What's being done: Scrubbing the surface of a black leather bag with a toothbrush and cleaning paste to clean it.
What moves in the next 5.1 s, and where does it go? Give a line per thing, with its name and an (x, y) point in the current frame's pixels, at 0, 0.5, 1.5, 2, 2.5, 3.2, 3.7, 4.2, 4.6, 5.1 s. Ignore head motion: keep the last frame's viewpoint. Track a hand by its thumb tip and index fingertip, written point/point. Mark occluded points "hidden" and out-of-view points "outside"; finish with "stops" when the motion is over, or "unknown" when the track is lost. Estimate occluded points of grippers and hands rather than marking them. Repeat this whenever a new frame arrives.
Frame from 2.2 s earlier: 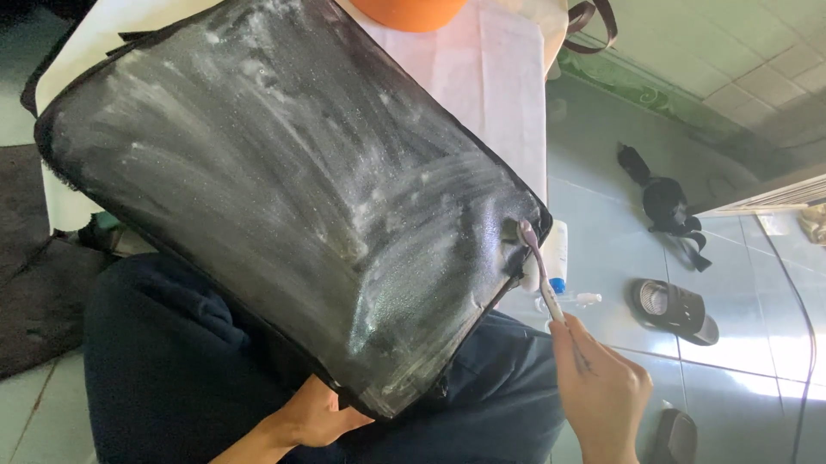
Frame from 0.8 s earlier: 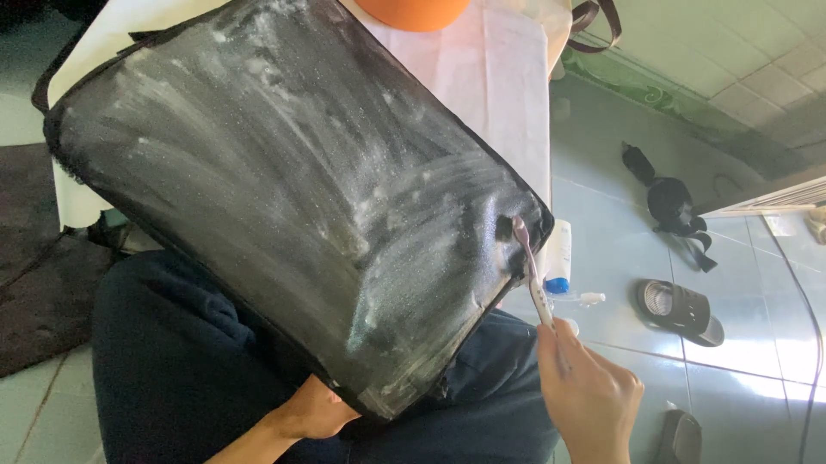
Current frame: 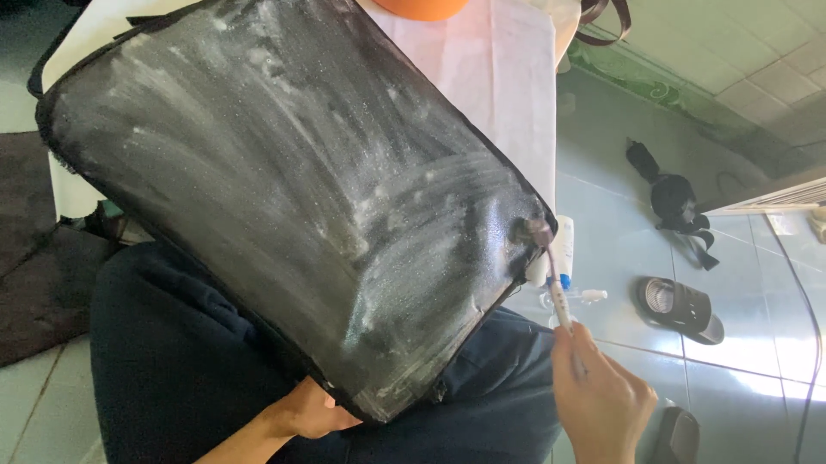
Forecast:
purple and white toothbrush: (558, 295) (551, 303) (521, 291) (526, 266) (531, 295) (515, 294) (517, 318) (542, 297) (545, 292) (535, 302)
left hand: (365, 419)/(377, 367) (376, 414)/(381, 345) (388, 398)/(398, 369) (389, 392)/(392, 378) (387, 399)/(401, 355) (388, 399)/(398, 352) (386, 400)/(397, 365) (383, 396)/(396, 360) stops
right hand: (571, 337)/(576, 329) (569, 347)/(576, 335) (524, 335)/(534, 326) (526, 310)/(532, 309) (526, 337)/(537, 345) (513, 345)/(493, 362) (526, 358)/(513, 364) (553, 342)/(550, 323) (546, 333)/(560, 307) (544, 344)/(552, 317)

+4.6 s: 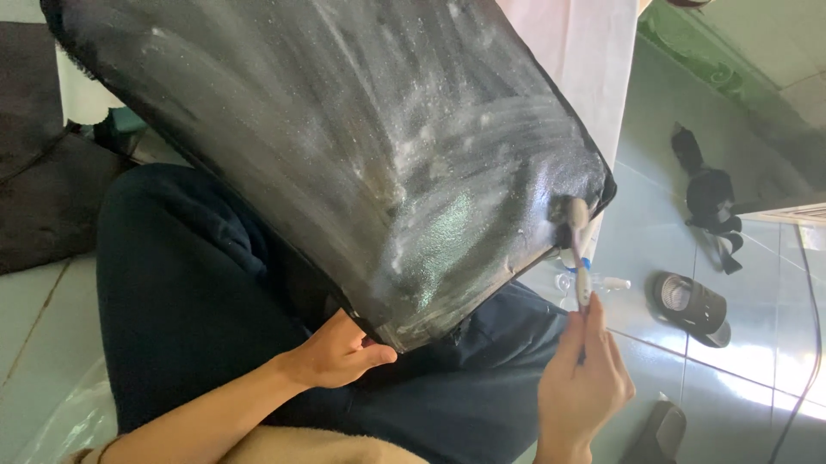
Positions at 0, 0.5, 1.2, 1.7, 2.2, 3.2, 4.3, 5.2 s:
black leather bag: (341, 124) (344, 122) (339, 115) (349, 117) (364, 118) (357, 119) (355, 111) (357, 112)
purple and white toothbrush: (582, 278) (570, 287) (431, 335) (448, 329) (429, 337) (457, 319) (489, 295) (614, 234)
left hand: (397, 355)/(414, 312) (397, 351)/(416, 318) (393, 337)/(392, 338) (392, 337)/(381, 346) (399, 338)/(386, 355) (394, 343)/(383, 348) (392, 331)/(379, 343) (392, 338)/(389, 333)
right hand: (576, 320)/(596, 297) (571, 331)/(586, 305) (449, 372)/(449, 346) (465, 354)/(469, 339) (455, 353)/(462, 341) (475, 343)/(482, 344) (507, 316)/(515, 326) (608, 287)/(622, 261)

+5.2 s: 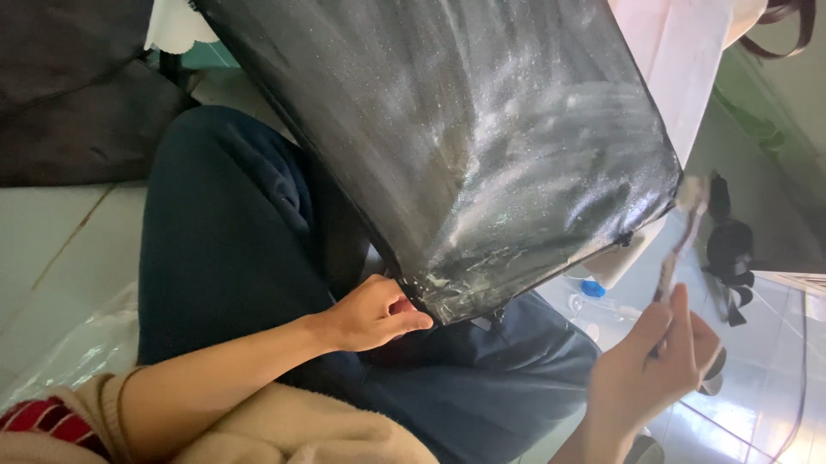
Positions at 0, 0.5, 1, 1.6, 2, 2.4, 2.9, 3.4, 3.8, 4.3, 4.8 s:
black leather bag: (432, 93) (423, 90) (423, 90) (433, 80) (441, 78) (440, 83) (446, 82) (440, 86) (440, 86) (446, 90) (445, 91)
purple and white toothbrush: (671, 260) (606, 270) (589, 282) (470, 330) (464, 326) (499, 317) (543, 318) (527, 332) (529, 333) (494, 355) (483, 345)
left hand: (425, 324)/(421, 319) (424, 325)/(419, 321) (423, 324)/(417, 320) (429, 325)/(405, 324) (429, 325)/(409, 317) (429, 326)/(408, 322) (430, 325)/(415, 318) (430, 326)/(410, 322) (428, 325)/(415, 317) stops
right hand: (657, 312)/(674, 288) (595, 323)/(608, 298) (589, 331)/(599, 305) (509, 375)/(495, 346) (492, 366)/(485, 338) (521, 361)/(520, 335) (551, 366)/(559, 338) (542, 373)/(544, 345) (541, 372)/(546, 350) (521, 394)/(517, 366) (510, 385)/(505, 355)

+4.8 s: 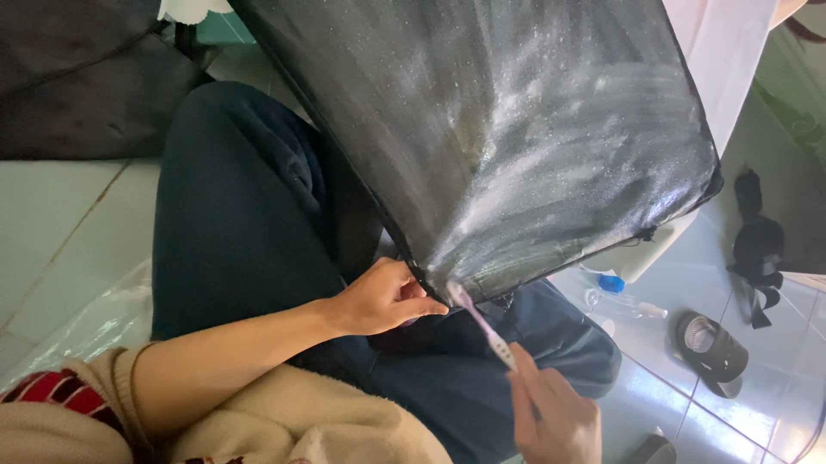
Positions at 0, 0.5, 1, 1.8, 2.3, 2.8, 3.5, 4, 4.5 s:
black leather bag: (465, 75) (468, 79) (465, 79) (454, 77) (445, 70) (436, 67) (431, 69) (438, 70) (439, 71)
purple and white toothbrush: (494, 339) (544, 321) (512, 320) (526, 322) (594, 301) (528, 313) (608, 292) (596, 291) (468, 331)
right hand: (521, 380)/(517, 350) (548, 357)/(558, 335) (524, 357)/(530, 331) (542, 360)/(544, 333) (582, 344)/(597, 324) (539, 354)/(542, 328) (593, 332)/(609, 316) (579, 332)/(595, 314) (492, 365)/(488, 342)

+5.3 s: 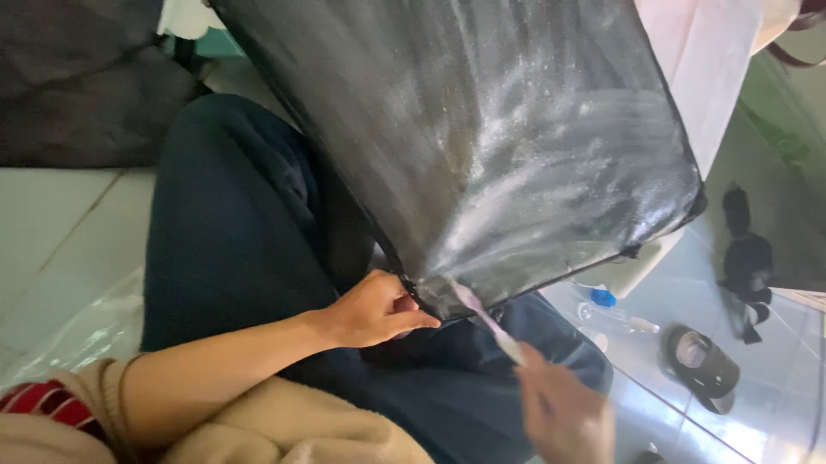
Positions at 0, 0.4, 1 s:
purple and white toothbrush: (502, 338) (516, 319) (545, 308)
right hand: (528, 377)/(524, 354) (532, 354)/(530, 347) (557, 351)/(556, 346)

